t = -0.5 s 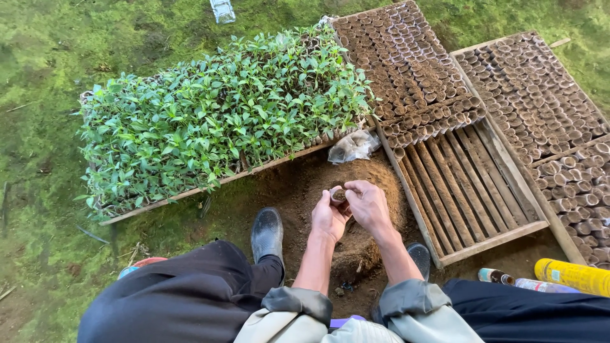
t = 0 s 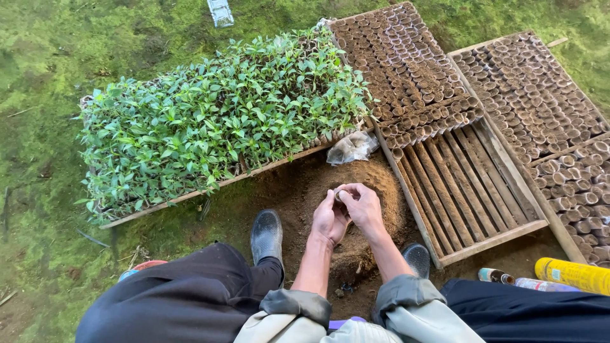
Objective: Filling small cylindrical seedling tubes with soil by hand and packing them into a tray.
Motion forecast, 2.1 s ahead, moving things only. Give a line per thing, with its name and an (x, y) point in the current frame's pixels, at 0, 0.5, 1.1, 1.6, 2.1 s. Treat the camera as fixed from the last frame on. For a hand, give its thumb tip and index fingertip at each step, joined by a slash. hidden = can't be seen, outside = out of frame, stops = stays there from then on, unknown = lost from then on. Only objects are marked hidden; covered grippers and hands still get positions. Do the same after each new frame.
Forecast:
left hand: (328, 188)/(344, 184) (317, 195)/(328, 193) (323, 187)/(331, 184) stops
right hand: (338, 195)/(339, 190) (345, 209)/(352, 205) (345, 238)/(345, 241) (349, 192)/(348, 184) (346, 188)/(344, 186)

